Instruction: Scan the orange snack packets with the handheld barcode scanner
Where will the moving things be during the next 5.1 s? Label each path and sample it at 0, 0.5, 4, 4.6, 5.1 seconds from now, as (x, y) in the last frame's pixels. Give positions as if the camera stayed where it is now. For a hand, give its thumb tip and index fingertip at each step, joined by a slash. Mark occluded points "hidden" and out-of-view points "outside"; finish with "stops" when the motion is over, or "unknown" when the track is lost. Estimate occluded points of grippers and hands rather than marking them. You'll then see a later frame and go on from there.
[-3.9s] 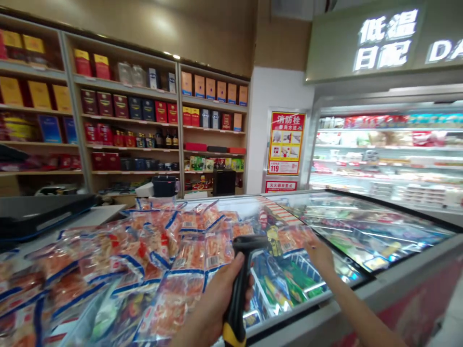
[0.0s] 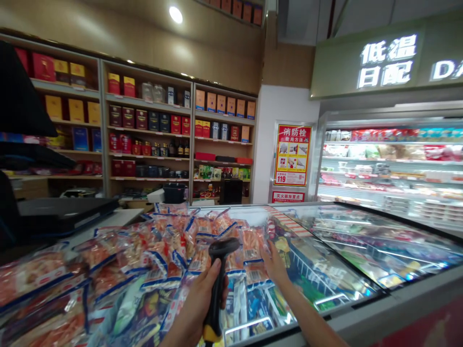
black and yellow barcode scanner: (216, 283) (234, 266) (237, 278) (221, 292) (241, 291)
orange snack packet with blue trim: hidden hidden (255, 235) (269, 234) (279, 234)
left hand: (222, 259)/(228, 277) (234, 255)/(241, 273) (242, 255)/(246, 277) (227, 267)/(230, 290) (249, 263)/(249, 284)
right hand: (264, 249)/(265, 241) (242, 245)/(239, 240) (278, 239)/(278, 247) unknown

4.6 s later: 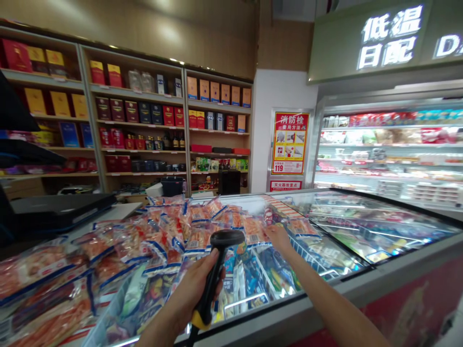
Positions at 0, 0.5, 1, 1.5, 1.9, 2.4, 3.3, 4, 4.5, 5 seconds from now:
black and yellow barcode scanner: (215, 273) (234, 271) (228, 263) (214, 260) (206, 259) (217, 259) (230, 253) (225, 242) (203, 243) (185, 264)
orange snack packet with blue trim: (261, 220) (271, 219) (281, 220) (286, 215) (293, 220) stops
orange snack packet with blue trim: hidden hidden hidden (240, 219) (240, 219) (251, 220) (262, 221) (265, 222) (274, 218) (282, 213)
left hand: (221, 250)/(224, 271) (241, 246)/(242, 265) (232, 239)/(237, 260) (220, 236)/(225, 256) (207, 239)/(216, 265) (219, 237)/(228, 258) (233, 228)/(241, 244) (228, 220)/(233, 235) (207, 222)/(210, 238) (190, 239)/(199, 262)

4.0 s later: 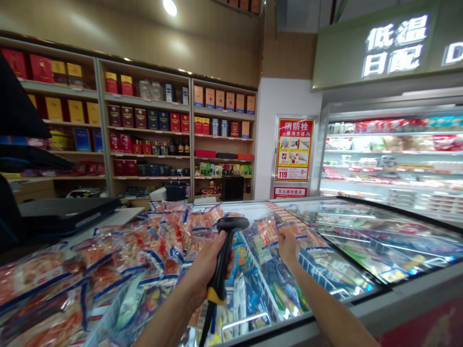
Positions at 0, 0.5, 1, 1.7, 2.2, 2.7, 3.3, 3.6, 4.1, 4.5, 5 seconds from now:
black and yellow barcode scanner: (224, 256) (202, 256) (181, 280) (214, 283) (221, 279) (211, 268) (186, 283) (176, 290) (178, 296) (187, 299) (207, 291)
orange snack packet with blue trim: (268, 232) (278, 228) (286, 223) stops
orange snack packet with blue trim: hidden (221, 248) (215, 253) (266, 226) (266, 225) (271, 224) (267, 232) stops
orange snack packet with blue trim: hidden (203, 301) (203, 301) (203, 301) (203, 301) (203, 301) (203, 301) (198, 305) (216, 281) (244, 232) (252, 226)
left hand: (227, 232)/(233, 248) (206, 233)/(209, 250) (187, 252)/(196, 278) (220, 251)/(226, 273) (225, 246)/(234, 269) (215, 242)/(223, 264) (192, 251)/(200, 279) (183, 261)/(189, 283) (185, 261)/(196, 275) (194, 264)/(203, 291) (215, 259)/(221, 281)
right hand: (279, 235)/(278, 235) (280, 226)/(282, 223) (232, 250)/(232, 258) (278, 230)/(276, 229) (278, 230)/(277, 230) (279, 227)/(277, 227) (244, 244)/(242, 246) (216, 275)/(215, 276) (233, 263)/(233, 266) (261, 237)/(260, 239) (267, 234)/(266, 236)

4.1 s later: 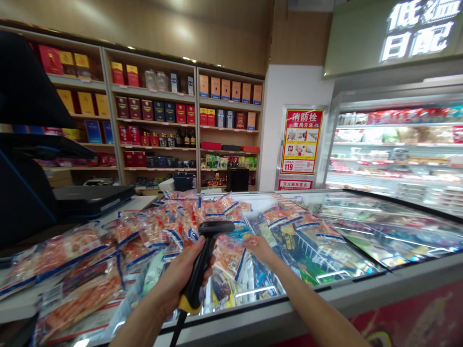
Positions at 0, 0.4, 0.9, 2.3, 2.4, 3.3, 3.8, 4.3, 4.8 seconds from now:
black and yellow barcode scanner: (202, 263) (210, 265) (226, 261) (199, 251) (199, 251) (224, 258) (227, 261) (229, 261) (225, 258)
orange snack packet with blue trim: (230, 255) (255, 216) (262, 211) (291, 208) stops
orange snack packet with blue trim: hidden hidden (246, 211) (235, 211) (235, 211) (261, 210) (266, 210) (271, 208) (269, 221)
left hand: (206, 236)/(214, 248) (214, 239)/(222, 260) (231, 236)/(236, 254) (201, 227)/(211, 249) (201, 228)/(211, 250) (228, 231)/(235, 251) (230, 235)/(240, 250) (230, 232)/(242, 248) (228, 231)/(237, 250)
right hand: (243, 244)/(242, 246) (269, 223)/(268, 224) (274, 221)/(273, 222) (242, 218)/(243, 222) (245, 217)/(245, 220) (270, 214)/(269, 216) (274, 215)/(272, 217) (281, 215)/(278, 215) (277, 226)/(276, 229)

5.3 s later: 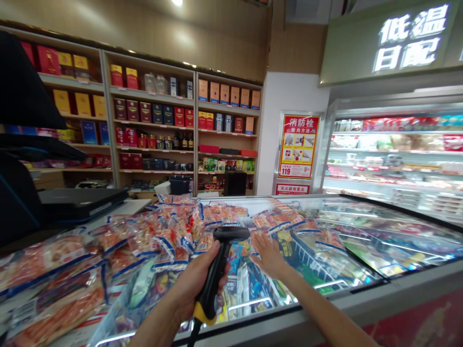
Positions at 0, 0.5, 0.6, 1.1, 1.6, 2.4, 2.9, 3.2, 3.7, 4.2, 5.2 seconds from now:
black and yellow barcode scanner: (216, 270) (212, 273) (210, 274) (204, 277) (214, 275) (219, 266) (217, 265) (197, 270) (168, 282) (186, 280) (217, 269)
orange snack packet with blue trim: (259, 237) (257, 238) (257, 238) (265, 217) (264, 216) (299, 232) (303, 230) (315, 234) (305, 232) stops
orange snack packet with blue trim: hidden hidden hidden hidden hidden hidden hidden hidden (211, 239) (237, 236) (261, 222)
left hand: (220, 241)/(229, 260) (215, 242)/(224, 260) (216, 245)/(222, 263) (210, 247)/(216, 274) (218, 243)/(226, 268) (224, 239)/(230, 261) (221, 241)/(227, 261) (203, 246)/(208, 266) (178, 253)/(185, 271) (193, 248)/(201, 273) (221, 242)/(226, 261)
right hand: (251, 256)/(250, 238) (248, 257)/(248, 244) (256, 246)/(256, 237) (274, 222)/(271, 224) (272, 219)/(270, 220) (308, 232)/(305, 236) (310, 231)/(310, 234) (297, 222)/(301, 218) (218, 238)/(221, 248) (251, 231)/(249, 235) (270, 222)/(268, 223)

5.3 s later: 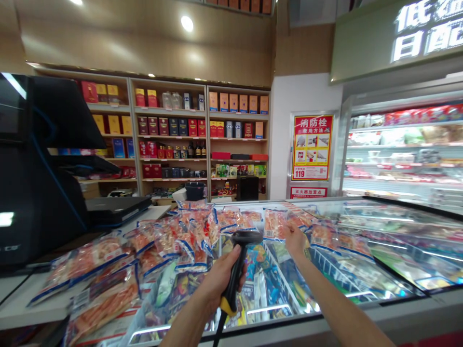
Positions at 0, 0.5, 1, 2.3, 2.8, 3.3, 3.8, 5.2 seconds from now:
black and yellow barcode scanner: (236, 269) (244, 269) (223, 267) (221, 271) (233, 271) (225, 267) (221, 261) (213, 267)
orange snack packet with blue trim: (276, 225) (281, 225) (311, 236) stops
orange snack packet with blue trim: (227, 219) (227, 219) (227, 219) (271, 221) (274, 226) (287, 229) stops
left hand: (239, 244)/(245, 265) (247, 247)/(252, 265) (229, 244)/(233, 264) (228, 247)/(232, 270) (239, 246)/(241, 266) (232, 244)/(235, 265) (226, 240)/(230, 260) (217, 246)/(221, 265)
right hand: (286, 227)/(284, 227) (290, 227)/(288, 227) (321, 235)/(319, 238) (280, 229)/(278, 231) (280, 233)/(279, 235) (299, 237)/(299, 239) (291, 226)/(291, 218) (269, 232)/(262, 227)

